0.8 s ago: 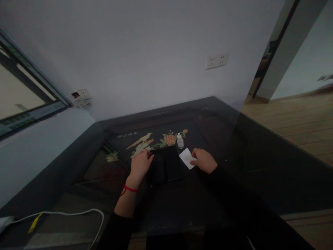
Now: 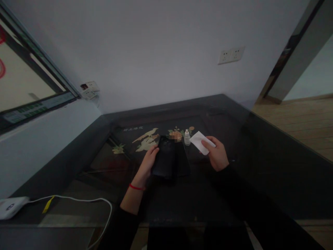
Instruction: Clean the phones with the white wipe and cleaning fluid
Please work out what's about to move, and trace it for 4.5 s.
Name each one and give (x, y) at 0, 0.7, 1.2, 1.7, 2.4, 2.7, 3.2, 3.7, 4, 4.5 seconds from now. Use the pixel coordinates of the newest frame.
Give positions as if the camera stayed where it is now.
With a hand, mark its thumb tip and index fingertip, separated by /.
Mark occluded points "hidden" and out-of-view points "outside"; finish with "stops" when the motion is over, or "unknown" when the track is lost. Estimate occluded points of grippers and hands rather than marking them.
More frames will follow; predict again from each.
black phone case: (165, 158) (190, 175) (188, 177) (187, 177) (184, 172) (187, 175) (184, 172) (181, 169) (180, 163) (180, 166)
white wipe: (201, 142) (195, 146) (191, 150) (188, 153) (182, 167) (193, 149) (189, 156) (185, 165) (177, 180) (186, 160)
left hand: (158, 149)/(161, 146) (182, 161)/(199, 166) (179, 161)/(197, 167) (177, 160)/(195, 165) (171, 156)/(187, 159) (172, 157)/(189, 158) (170, 155)/(185, 155) (171, 156)/(185, 155) (169, 154)/(186, 156) (171, 156)/(185, 155)
right hand: (201, 140)/(203, 140) (200, 148)/(194, 143) (195, 153)/(187, 147) (195, 157)/(185, 150) (188, 171)/(177, 168) (199, 153)/(189, 146) (195, 162)/(185, 156) (191, 169)/(181, 165) (183, 183)/(173, 182) (192, 164)/(183, 159)

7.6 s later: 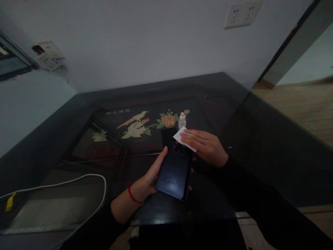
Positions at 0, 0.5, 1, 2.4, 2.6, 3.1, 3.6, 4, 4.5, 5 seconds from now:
black phone case: (175, 169) (173, 162) (174, 162) (173, 165) (179, 172) (175, 167) (176, 173) (175, 162) (179, 170) (175, 165)
white wipe: (184, 139) (186, 139) (187, 145) (198, 146) (191, 144) (189, 157) (183, 148) (183, 145) (185, 140) (187, 144)
left hand: (167, 148)/(189, 156) (164, 145)/(186, 155) (169, 157)/(168, 139) (163, 148)/(188, 157) (168, 152)/(193, 166) (166, 150)/(187, 155) (167, 151)/(190, 166) (164, 147)/(185, 156) (168, 152)/(191, 164) (165, 150)/(188, 159)
right hand: (190, 144)/(180, 141) (192, 144)/(181, 141) (193, 150)/(182, 146) (199, 152)/(189, 145) (195, 149)/(186, 142) (192, 163)/(184, 161) (188, 151)/(177, 150) (189, 150)/(180, 148) (194, 147)/(181, 141) (194, 149)/(182, 143)

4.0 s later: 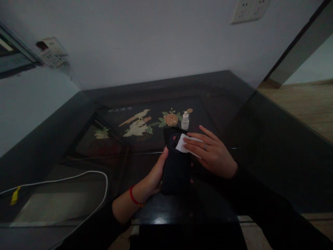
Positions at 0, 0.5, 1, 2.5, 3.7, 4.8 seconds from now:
black phone case: (177, 162) (181, 171) (177, 166) (177, 168) (178, 163) (181, 169)
white wipe: (186, 145) (188, 140) (191, 144) (182, 158) (188, 155) (180, 167)
left hand: (167, 147)/(188, 157) (171, 152)/(193, 165) (167, 149)/(191, 160) (167, 150)/(189, 156) (169, 154)/(176, 141) (170, 152)/(190, 155)
right hand: (192, 150)/(182, 148) (198, 147)/(184, 141) (198, 150)/(186, 144) (188, 162)/(177, 161) (191, 156)/(181, 154) (187, 165)/(176, 162)

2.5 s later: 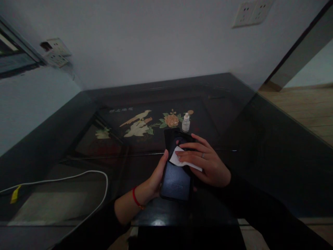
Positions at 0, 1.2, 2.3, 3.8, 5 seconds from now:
black phone case: (177, 169) (178, 164) (181, 170) (170, 153) (174, 156)
white wipe: (183, 159) (189, 156) (181, 168) (190, 180) (188, 176)
left hand: (168, 151)/(190, 157) (170, 155)/(177, 142) (171, 153)/(191, 156) (159, 140)/(183, 144) (165, 144)/(183, 146)
right hand: (189, 163)/(177, 162) (192, 158)/(182, 156) (188, 166)/(176, 163) (192, 177)/(181, 178) (191, 176)/(182, 180)

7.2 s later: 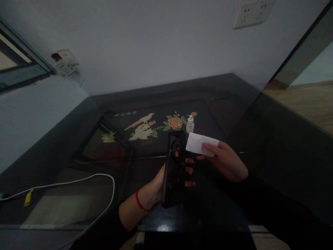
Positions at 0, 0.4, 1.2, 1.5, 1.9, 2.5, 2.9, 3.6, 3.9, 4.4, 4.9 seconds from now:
black phone case: (174, 169) (173, 170) (190, 174) (191, 177) (192, 178) (188, 175) (180, 164) (190, 179) (192, 182) (184, 175) (186, 176)
white wipe: (201, 145) (203, 143) (216, 131) (202, 146) (201, 148) (190, 167) (199, 162) (239, 135) (215, 149) (236, 163) (250, 142)
left hand: (178, 153)/(191, 162) (169, 147)/(189, 154) (181, 157)/(204, 164) (181, 160)/(207, 174) (182, 160)/(208, 177) (174, 153)/(199, 162) (168, 149)/(194, 152) (177, 155)/(211, 172) (179, 159)/(213, 181) (173, 155)/(204, 171) (169, 157)/(207, 168)
right hand: (201, 142)/(197, 141) (202, 140)/(198, 139) (216, 131)/(213, 131) (208, 149)/(195, 146) (206, 151)/(196, 150) (192, 173)/(184, 169) (200, 164)/(191, 161) (229, 133)/(224, 127) (213, 151)/(201, 149) (231, 165)/(214, 160) (237, 143)/(231, 134)

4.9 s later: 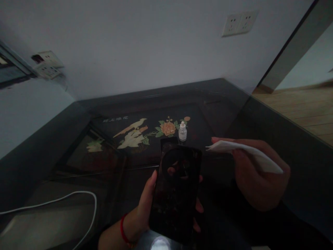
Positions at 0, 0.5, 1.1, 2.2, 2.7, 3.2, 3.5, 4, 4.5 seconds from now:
black phone case: (176, 193) (178, 194) (181, 196) (180, 183) (179, 182) (178, 179) (177, 177) (175, 176) (174, 174)
white wipe: (245, 153) (228, 161) (223, 164) (179, 190) (176, 204) (175, 227) (177, 203) (178, 213) (181, 206)
left hand: (157, 170)/(200, 181) (159, 174)/(202, 185) (159, 177)/(202, 189) (167, 165)/(188, 174) (167, 164)/(189, 170) (164, 161)/(188, 164) (163, 162)/(188, 166) (162, 161)/(188, 164) (160, 159)/(187, 162)
right hand: (231, 153)/(224, 144) (216, 160)/(206, 150) (215, 164)/(205, 151) (184, 186)/(167, 178) (182, 206)/(164, 198) (179, 223)/(163, 221) (183, 205)/(167, 198) (181, 212)/(167, 209) (184, 206)/(170, 202)

